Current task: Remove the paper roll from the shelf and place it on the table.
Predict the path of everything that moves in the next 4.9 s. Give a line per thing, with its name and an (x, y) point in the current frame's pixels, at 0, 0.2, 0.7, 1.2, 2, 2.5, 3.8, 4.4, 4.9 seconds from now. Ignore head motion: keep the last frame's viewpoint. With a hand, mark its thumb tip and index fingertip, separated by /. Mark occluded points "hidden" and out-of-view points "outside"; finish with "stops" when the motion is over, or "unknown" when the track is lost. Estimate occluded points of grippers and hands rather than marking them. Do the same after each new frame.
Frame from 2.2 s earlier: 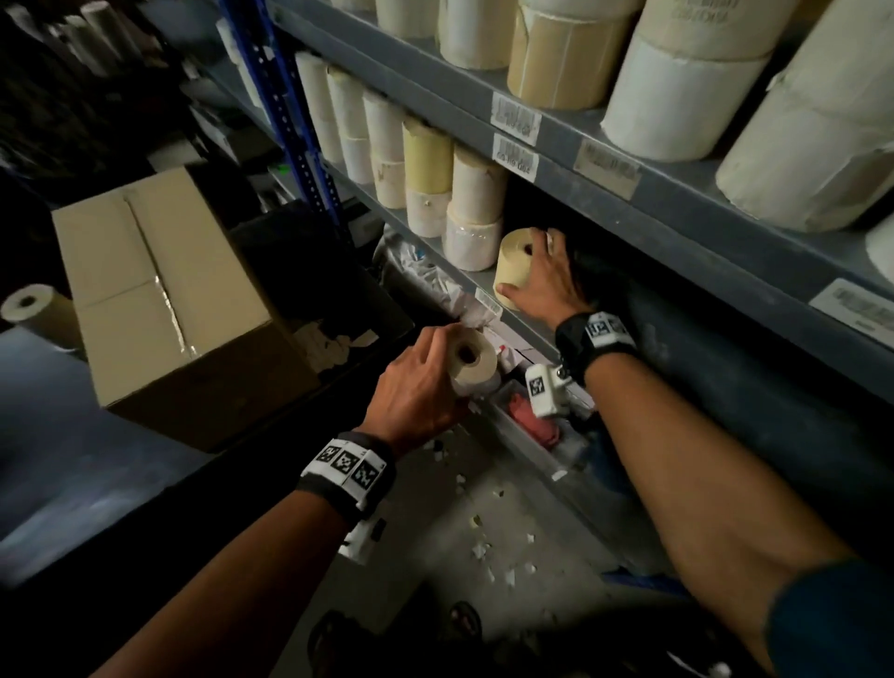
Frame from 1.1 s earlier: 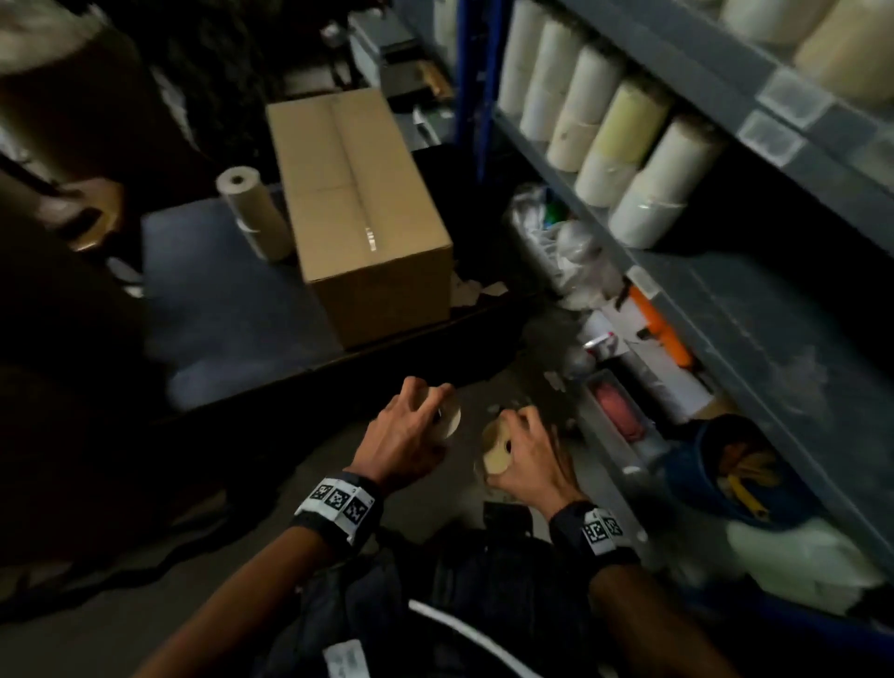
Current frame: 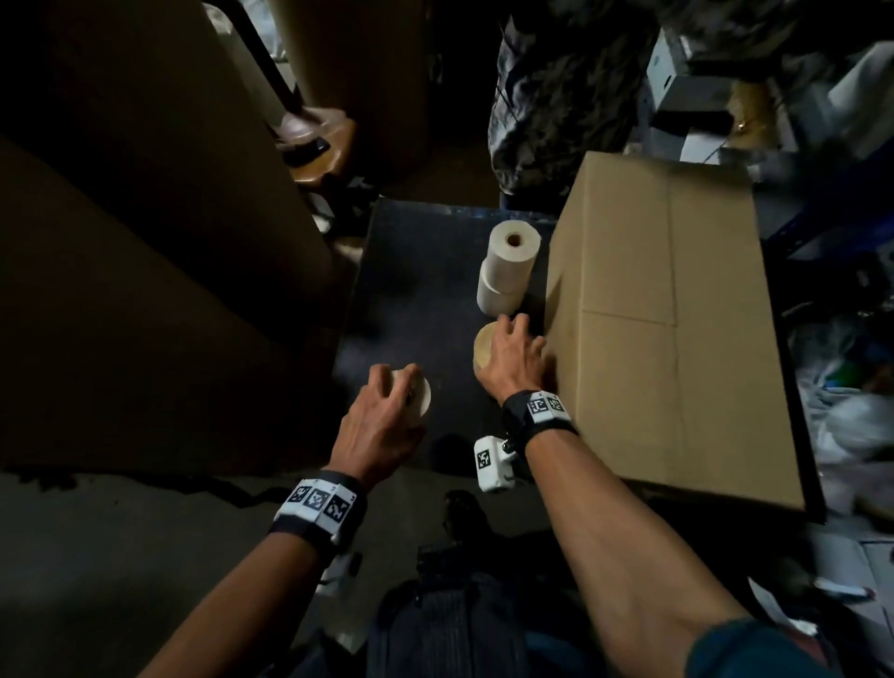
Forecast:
small white paper roll: (418, 396) (423, 374) (487, 328) (532, 309) (520, 316) stops
left hand: (422, 434)/(418, 381) (429, 409)/(424, 360) (495, 363)/(489, 304) (542, 338)/(531, 288) (544, 621)/(542, 578) outside outside outside outside
right hand: (479, 372)/(502, 331) (486, 360)/(502, 321) (556, 346)/(559, 298) (563, 349)/(572, 300) outside/(633, 655) outside outside outside outside

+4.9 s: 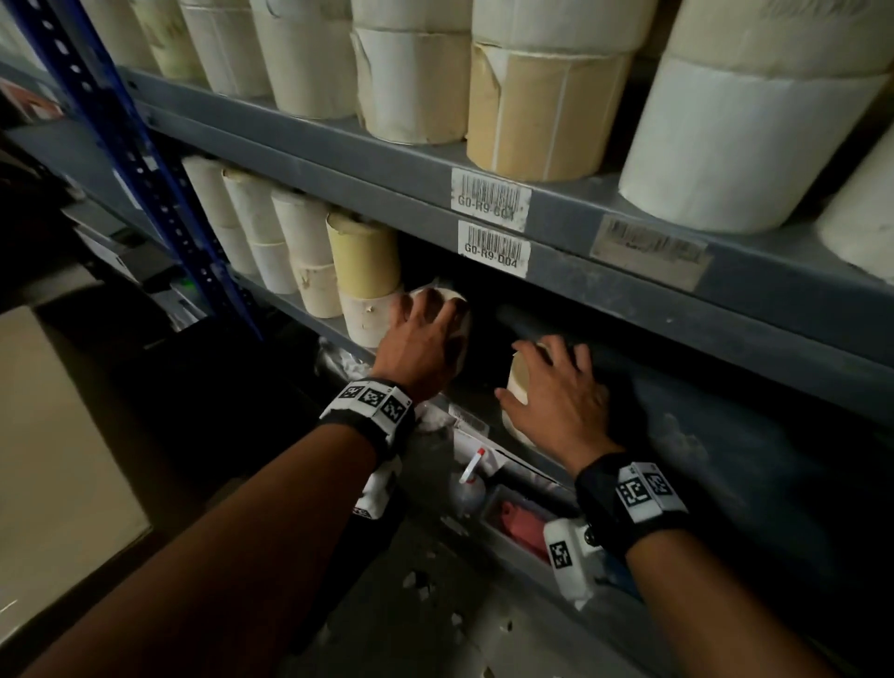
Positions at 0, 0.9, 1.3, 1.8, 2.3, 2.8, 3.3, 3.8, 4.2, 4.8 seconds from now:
cream paper roll: (522, 393) (531, 420) (454, 604) outside outside outside outside outside outside outside
plastic-wrapped white paper roll: (443, 322) (471, 393) outside outside outside outside outside outside stops
left hand: (466, 345)/(457, 306) (486, 439)/(483, 365) outside/(352, 661) outside outside outside outside outside outside (372, 407)/(354, 382)
right hand: (494, 391)/(516, 346) (515, 440)/(530, 384) (441, 654)/(451, 549) outside outside outside outside outside outside (465, 435)/(464, 381)

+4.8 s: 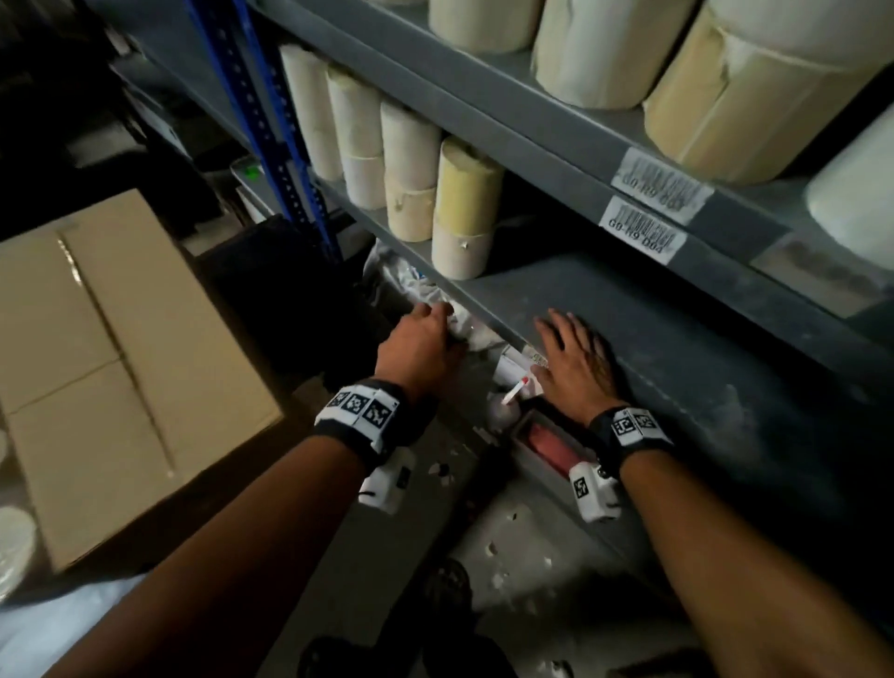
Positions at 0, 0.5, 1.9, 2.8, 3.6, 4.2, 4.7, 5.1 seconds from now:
yellow paper roll: (468, 186) (468, 186) (468, 186) (529, 303) (447, 524) outside outside outside
off-white paper roll: (460, 250) (460, 250) (460, 250) (489, 270) (376, 529) outside outside outside
left hand: (465, 345)/(447, 318) (487, 278)/(448, 246) (504, 308)/(508, 280) (502, 289)/(509, 234) (380, 586)/(385, 523) outside outside outside
right hand: (537, 376)/(542, 327) (530, 357)/(540, 312) (532, 353)/(606, 288) (515, 316)/(531, 271) (436, 551)/(456, 476) outside outside outside

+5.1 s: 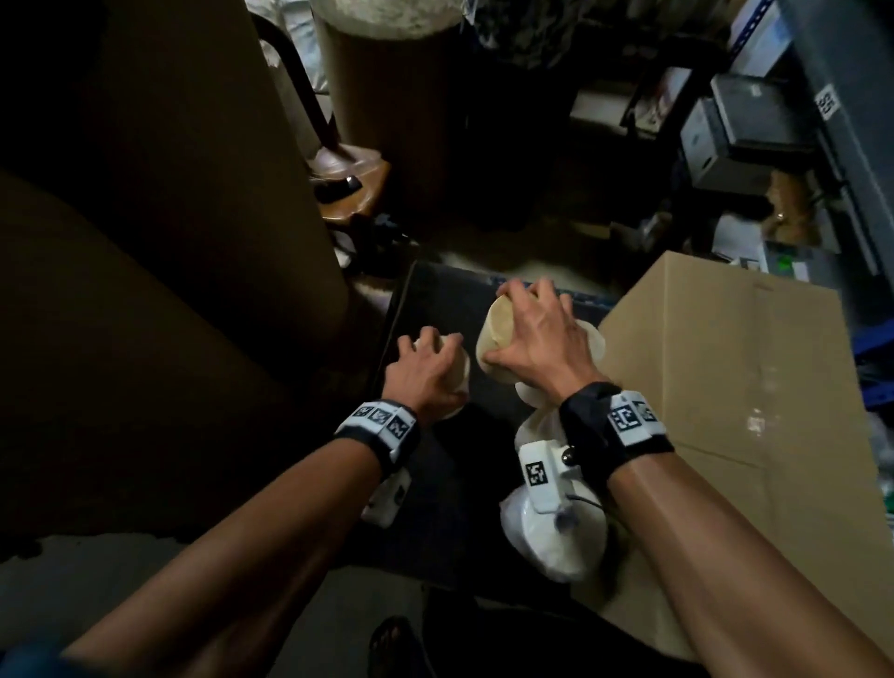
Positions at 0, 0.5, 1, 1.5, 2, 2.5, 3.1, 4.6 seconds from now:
yellow paper roll: (500, 333) (506, 293) (459, 319) (472, 324) stops
off-white paper roll: (451, 368) (471, 350) (466, 365) stops
left hand: (465, 401)/(457, 343) (473, 373)/(454, 321) (413, 398)/(404, 365) (396, 570)/(397, 530) outside outside outside outside
right hand: (489, 352)/(505, 297) (491, 311)/(514, 254) (454, 339)/(464, 289) (444, 622)/(461, 585) outside outside outside outside

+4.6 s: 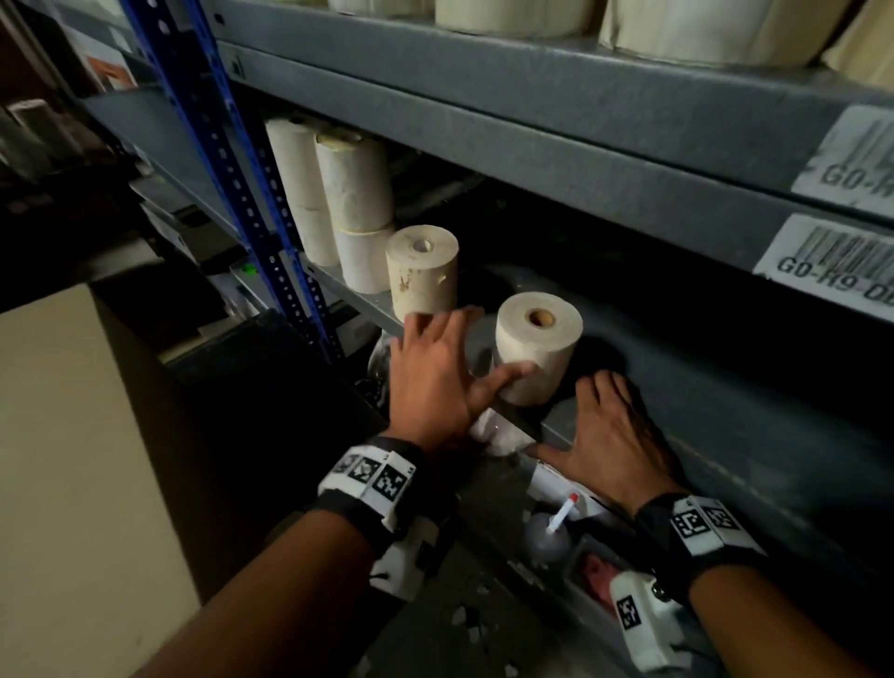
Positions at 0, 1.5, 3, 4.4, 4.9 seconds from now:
white paper roll: (536, 345) (524, 343) outside outside outside
torn cream paper roll: (422, 271) (444, 310) outside outside outside
left hand: (530, 369)/(482, 318) (472, 314)/(466, 257) outside outside outside
right hand: (529, 450)/(575, 397) (518, 418)/(598, 322) outside outside outside

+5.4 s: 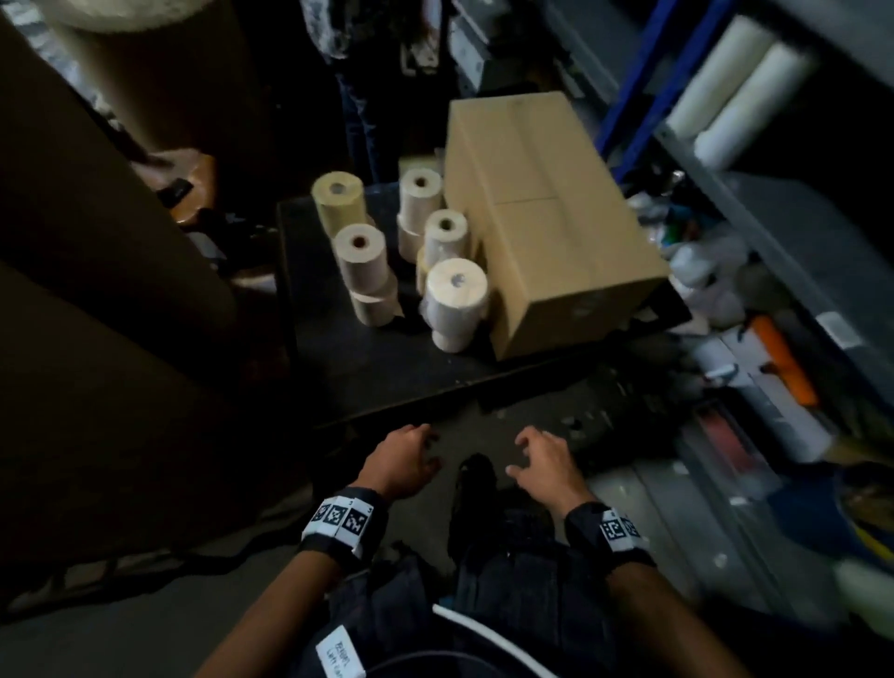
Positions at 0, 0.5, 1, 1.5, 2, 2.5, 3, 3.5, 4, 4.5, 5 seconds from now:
white roll with yellow top: (771, 84) (771, 84) (771, 84) (771, 84) (776, 73) (793, 169) (782, 179) (782, 179) (782, 179) (774, 177) (806, 231)
bright white paper roll: (724, 140) (724, 140) (724, 140) (724, 140) (724, 140) (724, 140) (734, 125) (711, 166) stops
left hand: (443, 461)/(435, 437) (659, 413)/(648, 394) (744, 276)/(738, 260) (751, 166)/(725, 141) (786, 101)/(749, 83) (798, 196)/(770, 173) (754, 144)/(764, 117) (758, 154)/(755, 120) (766, 159)/(762, 128) (765, 161)/(759, 129) (757, 165)/(758, 127)
right hand: (506, 468)/(516, 446) (725, 418)/(740, 397) (774, 270)/(795, 240) (755, 253)/(781, 212) (756, 250)/(785, 210) (757, 249)/(797, 214) (757, 248)/(799, 212) (758, 247)/(800, 211) (760, 242)/(820, 200) (754, 181)/(788, 144) (788, 227)/(834, 201)

